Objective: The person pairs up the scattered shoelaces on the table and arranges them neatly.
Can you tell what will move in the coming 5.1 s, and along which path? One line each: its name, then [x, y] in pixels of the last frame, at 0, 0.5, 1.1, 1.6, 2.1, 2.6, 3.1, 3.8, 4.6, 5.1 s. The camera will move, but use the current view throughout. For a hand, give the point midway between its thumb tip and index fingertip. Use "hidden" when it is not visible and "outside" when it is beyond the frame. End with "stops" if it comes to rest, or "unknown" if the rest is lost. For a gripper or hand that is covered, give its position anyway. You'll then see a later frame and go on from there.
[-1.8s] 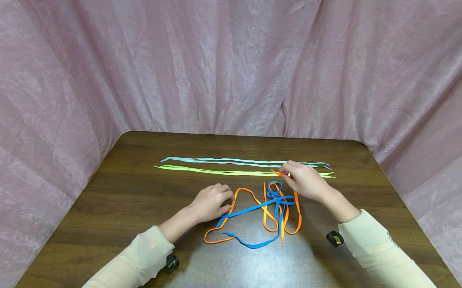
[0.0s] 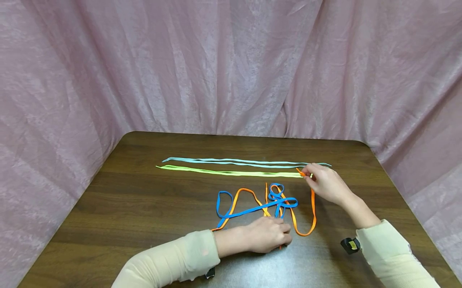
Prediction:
orange shoelace: [292, 214] [292, 221] [292, 221] [295, 222] [292, 213] [283, 210] [275, 213] [269, 200] [259, 185] [256, 185]
left hand: [280, 243] [274, 246] [281, 243] [279, 219] [261, 197] [230, 192] [206, 184] [176, 179] [159, 179] [156, 176]
right hand: [302, 176] [303, 176] [304, 177] [308, 178] [315, 178] [327, 179] [344, 184] [359, 185] [357, 187] [350, 187]

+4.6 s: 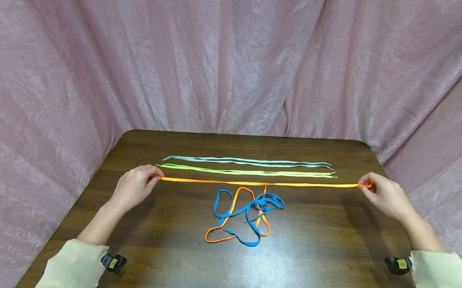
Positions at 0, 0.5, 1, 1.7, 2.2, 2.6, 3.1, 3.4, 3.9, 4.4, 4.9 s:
orange shoelace: [260, 184] [256, 184] [251, 183] [247, 182] stops
left hand: [160, 177] [157, 175] [158, 172] [158, 175] [157, 178] [156, 179] [157, 175] [158, 175] [158, 175] [160, 176] [180, 187]
right hand: [357, 186] [350, 187] [340, 184] [335, 184] [334, 188] [335, 190] [333, 186] [332, 186] [331, 186] [323, 184] [300, 186]

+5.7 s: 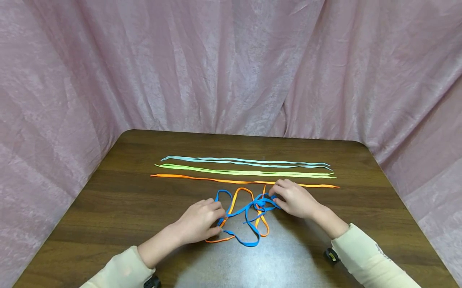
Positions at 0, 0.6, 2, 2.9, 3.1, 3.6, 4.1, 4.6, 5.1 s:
orange shoelace: [240, 189] [240, 189] [239, 190] [237, 194] [238, 194] [218, 220] [235, 216] [238, 209] [240, 202]
left hand: [221, 224] [225, 238] [195, 207] [180, 203] [179, 198] [172, 194] [159, 191] [154, 192] [149, 190]
right hand: [270, 198] [256, 208] [231, 217] [216, 222] [216, 220] [220, 219] [238, 218] [261, 215] [285, 207]

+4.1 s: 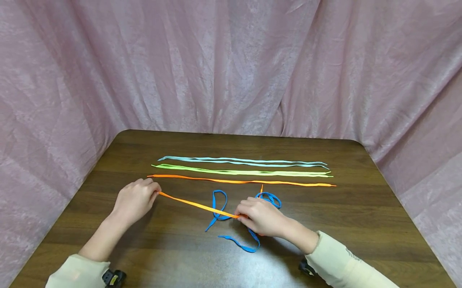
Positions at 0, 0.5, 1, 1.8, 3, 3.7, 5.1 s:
orange shoelace: [232, 216] [236, 209] [238, 201] [238, 195] [239, 187] stops
left hand: [156, 192] [150, 192] [146, 190] [144, 188] [145, 177] [149, 177] [152, 178]
right hand: [235, 218] [258, 214] [282, 207] [304, 200] [327, 191] [329, 186] [326, 185]

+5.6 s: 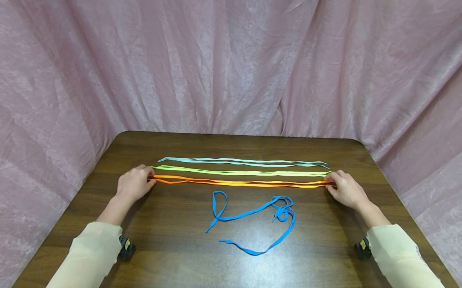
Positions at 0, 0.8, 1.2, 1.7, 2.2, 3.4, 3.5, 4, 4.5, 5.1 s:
bright blue shoelace: [237, 217] [237, 217] [237, 217] [237, 217] [238, 216] [243, 208] [242, 207] [243, 206] [240, 188] [239, 189]
left hand: [153, 179] [188, 190] [202, 208] [207, 224] [205, 224] [178, 207] [174, 205] [159, 196] [151, 188] [148, 186]
right hand: [324, 184] [297, 185] [285, 193] [282, 196] [283, 197] [291, 190] [292, 189] [301, 181] [310, 182] [318, 187]

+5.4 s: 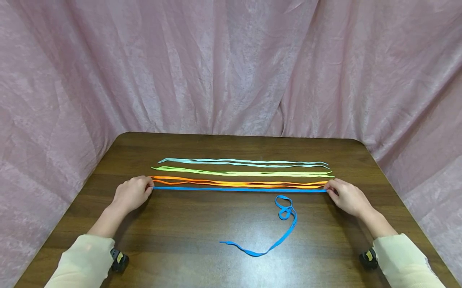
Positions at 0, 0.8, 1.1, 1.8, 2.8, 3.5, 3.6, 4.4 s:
left hand: [150, 187] [149, 190] [148, 191] [148, 193] [168, 192] [205, 209] [208, 213] [224, 238]
right hand: [324, 190] [325, 192] [327, 194] [326, 195] [325, 191] [302, 194] [299, 196] [286, 206]

